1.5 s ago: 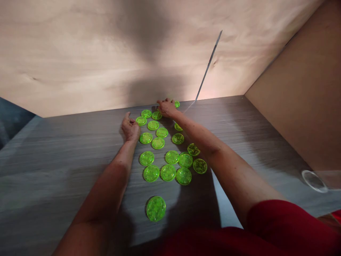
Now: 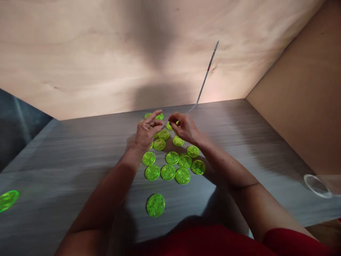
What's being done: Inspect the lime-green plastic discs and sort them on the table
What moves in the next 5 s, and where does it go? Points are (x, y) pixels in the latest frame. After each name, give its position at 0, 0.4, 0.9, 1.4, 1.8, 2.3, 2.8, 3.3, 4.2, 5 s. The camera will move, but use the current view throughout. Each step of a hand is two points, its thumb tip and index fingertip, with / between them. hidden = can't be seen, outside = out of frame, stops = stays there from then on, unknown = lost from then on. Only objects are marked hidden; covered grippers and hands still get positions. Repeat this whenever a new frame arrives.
left hand: (163, 126)/(161, 111) (165, 126)/(163, 111) (164, 128)/(167, 111) (165, 131)/(170, 114) (165, 132)/(172, 116) (165, 135)/(173, 119) (172, 136)/(179, 122) (168, 130)/(168, 114) (170, 128)/(167, 112) (165, 129)/(167, 115)
right hand: (170, 123)/(166, 125) (170, 127)/(168, 129) (170, 126)/(167, 131) (176, 130)/(169, 133) (175, 130)/(170, 132) (173, 128)/(169, 127) (175, 123)/(175, 126) (177, 119)/(174, 119) (161, 122)/(174, 133) (172, 125)/(172, 127)

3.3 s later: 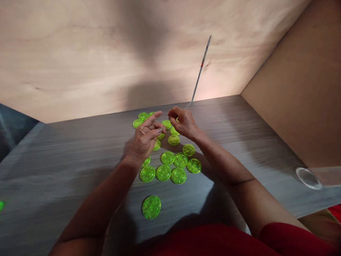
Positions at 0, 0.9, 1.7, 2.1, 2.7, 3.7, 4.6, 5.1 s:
left hand: (161, 130)/(161, 114) (163, 128)/(159, 112) (159, 129)/(160, 115) (159, 126)/(159, 115) (159, 127)/(161, 115) (159, 128)/(161, 115) (160, 130)/(164, 119) (162, 131)/(166, 120)
right hand: (171, 118)/(168, 118) (153, 123)/(168, 133) (166, 124)/(166, 127) (164, 124)/(167, 128) (165, 124)/(164, 128) (165, 123)/(165, 128) (167, 124)/(165, 128) (167, 125)/(166, 128)

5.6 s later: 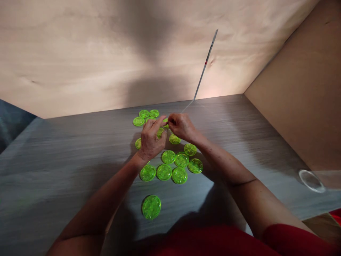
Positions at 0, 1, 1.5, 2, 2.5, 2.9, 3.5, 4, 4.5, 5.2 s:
lime-green plastic disc: (159, 132) (159, 132) (160, 132) (159, 127) (155, 158) stops
lime-green plastic disc: hidden (175, 128) (175, 128) (170, 127) (165, 126) (162, 124) (162, 126) (162, 126) (154, 128) (150, 126)
lime-green plastic disc: hidden (176, 116) (176, 116) (176, 116) (176, 116) (176, 116) (176, 116) (176, 116) (176, 118) (165, 121)
left hand: (164, 130)/(167, 117) (149, 128)/(153, 122) (162, 135)/(162, 128) (157, 128)/(162, 121) (161, 132)/(164, 117) (163, 128)/(162, 123) (162, 129)/(164, 125) (161, 130)/(164, 124) (154, 128)/(156, 121) (160, 125)/(159, 121)
right hand: (169, 123)/(166, 126) (179, 132)/(171, 123) (178, 131)/(172, 126) (168, 128)/(165, 124) (164, 130)/(158, 126) (164, 128)/(162, 126) (164, 128)/(166, 128) (164, 130)/(166, 128) (177, 122)/(171, 112) (168, 120)/(165, 120)

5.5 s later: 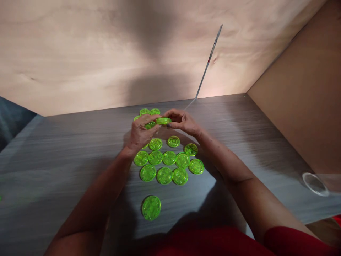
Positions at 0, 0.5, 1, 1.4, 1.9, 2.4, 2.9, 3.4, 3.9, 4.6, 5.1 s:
lime-green plastic disc: (150, 125) (151, 126) (152, 126) (152, 125) (152, 129) (154, 132) (155, 130) (153, 128) (151, 127) (147, 133) (147, 133)
lime-green plastic disc: (164, 121) (164, 121) (164, 122) (164, 122) (180, 128) (180, 129) (180, 129) (180, 129) (180, 129) (172, 131) (174, 132)
lime-green plastic disc: (168, 121) (168, 121) (168, 121) (168, 121) (168, 121) (167, 121) (166, 127) (166, 124) (166, 124) (162, 132) (162, 132)
left hand: (163, 124)/(161, 120) (162, 125)/(163, 120) (163, 124)/(164, 122) (162, 125)/(163, 121) (153, 127)/(155, 118) (158, 125)/(156, 125) (166, 127)/(166, 124) (163, 127)/(164, 121) (160, 127)/(162, 123) (162, 134)/(166, 125) (144, 121)/(146, 118)
right hand: (165, 127)/(164, 120) (164, 123)/(163, 121) (163, 124)/(164, 122) (162, 125)/(164, 123) (179, 124)/(185, 128) (168, 125)/(162, 119) (169, 129)/(168, 128) (167, 128)/(164, 124) (167, 126)/(168, 124) (171, 128)/(171, 129) (172, 121)/(171, 119)

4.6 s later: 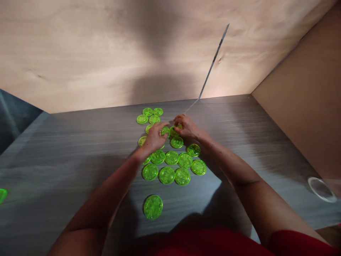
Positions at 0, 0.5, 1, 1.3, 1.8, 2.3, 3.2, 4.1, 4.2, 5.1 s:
lime-green plastic disc: (154, 119) (154, 119) (156, 118) (157, 120) (159, 123) (158, 122) (164, 124) (164, 124) (164, 124) hidden
lime-green plastic disc: (158, 112) (158, 112) (158, 111) (166, 115) (171, 119) (173, 118) (174, 122) (175, 120) stops
lime-green plastic disc: (142, 119) (143, 121) (141, 119) (141, 119) (141, 119) (141, 119) (145, 119) (155, 120) (156, 121) (164, 123)
left hand: (165, 134)/(169, 125) (147, 120)/(149, 118) (157, 121)/(158, 117) (156, 123)/(160, 118) (163, 124)/(162, 122) (161, 124)/(161, 120) (153, 120)/(154, 115) (156, 125)/(158, 117) (158, 127)/(160, 117) (167, 126)/(168, 121)
right hand: (174, 128)/(173, 129) (175, 120)/(173, 119) (161, 114)/(154, 110) (165, 118)/(163, 114) (168, 123)/(167, 118) (168, 120)/(167, 119) (179, 124)/(173, 121) (174, 123)/(172, 120) stops

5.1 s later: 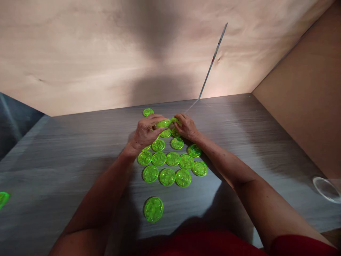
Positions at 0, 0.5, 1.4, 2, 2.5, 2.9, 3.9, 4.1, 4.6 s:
right hand: (174, 123)/(172, 121) (174, 124)/(171, 120) (169, 123)/(169, 118) (169, 124)/(166, 119) (169, 126)/(164, 121) (168, 124)/(166, 120) (167, 128)/(163, 123) (167, 128)/(163, 124) (166, 125)/(164, 120)

